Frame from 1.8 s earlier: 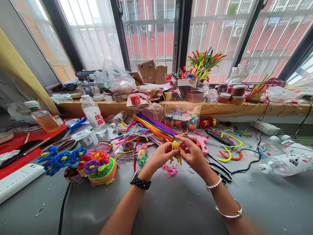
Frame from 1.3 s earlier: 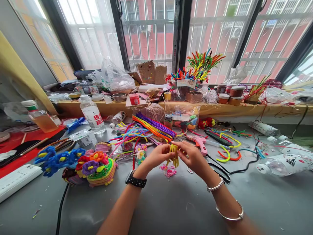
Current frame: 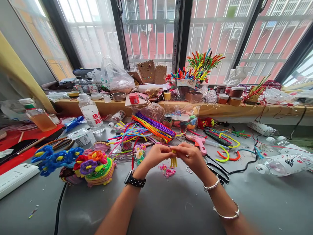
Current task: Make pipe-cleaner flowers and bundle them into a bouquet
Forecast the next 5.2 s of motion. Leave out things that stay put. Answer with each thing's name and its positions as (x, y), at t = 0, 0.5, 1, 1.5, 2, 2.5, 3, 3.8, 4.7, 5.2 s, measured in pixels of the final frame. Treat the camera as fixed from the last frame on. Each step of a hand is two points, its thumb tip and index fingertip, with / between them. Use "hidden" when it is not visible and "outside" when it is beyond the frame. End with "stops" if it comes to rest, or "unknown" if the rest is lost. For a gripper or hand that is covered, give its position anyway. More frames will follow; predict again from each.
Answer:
folded yellow pipe-cleaner bundle: (174, 157) (177, 152) (176, 149) (167, 144) (166, 143) (168, 140) (171, 140) (175, 143) (176, 149) (178, 147)
single yellow pipe-cleaner stem: hidden hidden hidden (182, 152) (178, 141) (177, 143) (178, 142) (182, 146) (175, 141) (181, 137)
left hand: (177, 155)/(172, 160) (181, 154)/(182, 157) (179, 149)/(181, 150) (171, 142)/(173, 143) (170, 141)/(172, 142) (172, 143)/(173, 143) (174, 144)/(175, 144) (178, 149)/(179, 149) (180, 150)/(182, 154) (170, 144)/(170, 155)
right hand: (177, 152)/(170, 149) (180, 146)/(175, 143) (182, 145)/(177, 141) (188, 153)/(187, 155) (185, 144)/(183, 144) (181, 148)/(181, 147) (183, 144)/(181, 149) (181, 146)/(177, 139) (182, 147)/(175, 140) (187, 143)/(181, 137)

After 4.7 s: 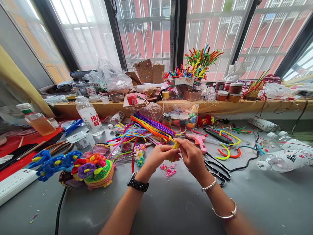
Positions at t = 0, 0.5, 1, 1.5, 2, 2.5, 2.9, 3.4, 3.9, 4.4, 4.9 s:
folded yellow pipe-cleaner bundle: (175, 149) (177, 146) (172, 145) (172, 144) (169, 145) (166, 145) (165, 143) (165, 143) (166, 142) hidden hidden
single yellow pipe-cleaner stem: (174, 140) (180, 136) (169, 140) (168, 142) (166, 142) (171, 147) (171, 147) (171, 147) (172, 147) hidden hidden
left hand: (179, 150)/(181, 154) (169, 144)/(169, 155) (177, 146)/(179, 154) (175, 146)/(179, 152) (170, 146)/(173, 153) (168, 146)/(171, 151) (166, 146)/(169, 151) (166, 145)/(168, 149) (167, 145)/(168, 150) (170, 145)/(171, 149) (172, 149)/(172, 153)
right hand: (181, 146)/(174, 139) (186, 142)/(180, 136) (177, 149)/(171, 142) (178, 148)/(176, 148) (175, 150)/(174, 150) (175, 150)/(173, 151) (174, 151)/(174, 153) (175, 151)/(174, 152) (174, 151)/(173, 149) (176, 151)/(167, 143) (176, 150)/(169, 143)

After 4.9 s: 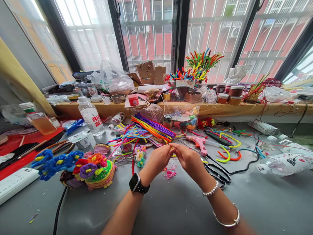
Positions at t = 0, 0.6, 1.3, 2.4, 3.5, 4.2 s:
right hand: (176, 152)/(170, 145) (176, 152)/(173, 151) (176, 152)/(174, 153) (176, 150)/(174, 151) (181, 146)/(178, 153) (176, 149)/(177, 152)

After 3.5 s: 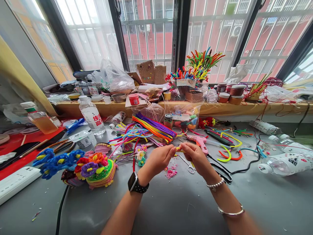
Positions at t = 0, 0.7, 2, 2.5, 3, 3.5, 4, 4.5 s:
folded yellow pipe-cleaner bundle: (175, 149) (175, 152) (172, 147) (170, 149) (173, 150) (171, 154) (167, 146) (166, 146)
single yellow pipe-cleaner stem: (179, 149) hidden (176, 147) (173, 149) (175, 152) (178, 149) (181, 147) (190, 176)
left hand: (176, 150)/(173, 159) (176, 151)/(175, 158) (173, 145)/(173, 150) (171, 145)/(169, 151) (173, 149)/(174, 153) (172, 151)/(167, 160) (159, 136)/(171, 147) (179, 153)/(178, 153)
right hand: (182, 145)/(179, 152) (177, 148)/(178, 151) (179, 150)/(177, 150) (179, 152)/(173, 151) (176, 152)/(176, 158) (172, 157)/(171, 158) (179, 149)/(180, 152) (177, 153)/(178, 155)

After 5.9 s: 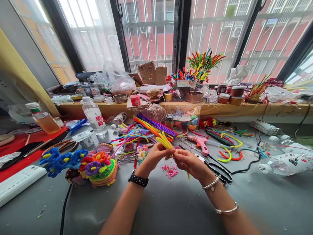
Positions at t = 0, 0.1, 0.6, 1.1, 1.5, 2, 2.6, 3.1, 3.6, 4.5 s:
single yellow pipe-cleaner stem: (187, 173) (187, 173) (189, 174) (190, 175) (188, 178) (187, 177) (174, 156) (172, 153) stops
left hand: (175, 152)/(173, 154) (175, 149)/(173, 152) (175, 145)/(172, 148) (176, 151)/(177, 145) (176, 155)/(175, 154) (175, 160)/(179, 155) (176, 152)/(173, 158) (175, 148)/(170, 158) (174, 144)/(170, 155) (173, 145)/(165, 158)
right hand: (175, 155)/(176, 161) (174, 154)/(176, 159) (172, 153)/(173, 156) (174, 155)/(173, 160) (177, 159)/(176, 162) (175, 162)/(176, 167) (175, 158)/(175, 163) (173, 155)/(175, 160) (172, 152)/(174, 156) (175, 153)/(169, 158)

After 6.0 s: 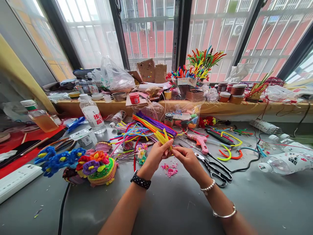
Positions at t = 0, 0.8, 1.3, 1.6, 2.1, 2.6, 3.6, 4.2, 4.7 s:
folded yellow pipe-cleaner bundle: (163, 138) (162, 140) (161, 139) (160, 140) (161, 140) (161, 139) (170, 133) (179, 140) (179, 141)
single yellow pipe-cleaner stem: (172, 149) (172, 150) (171, 150) (171, 150) hidden hidden (176, 168) (169, 176) (169, 175)
left hand: (173, 140)/(164, 155) (172, 143)/(169, 153) (172, 143)/(172, 152) (172, 142)/(170, 152) (173, 141)/(170, 153) (173, 140)/(170, 152) (175, 145)/(177, 148) (180, 150)/(181, 155) (181, 152)/(181, 155)
right hand: (173, 151)/(170, 157) (173, 153)/(169, 160) (173, 153)/(168, 159) (172, 153)/(165, 157) (173, 151)/(171, 157) (173, 148)/(168, 155) (180, 142)/(175, 147) (179, 145)/(177, 147) (182, 142)/(182, 147)

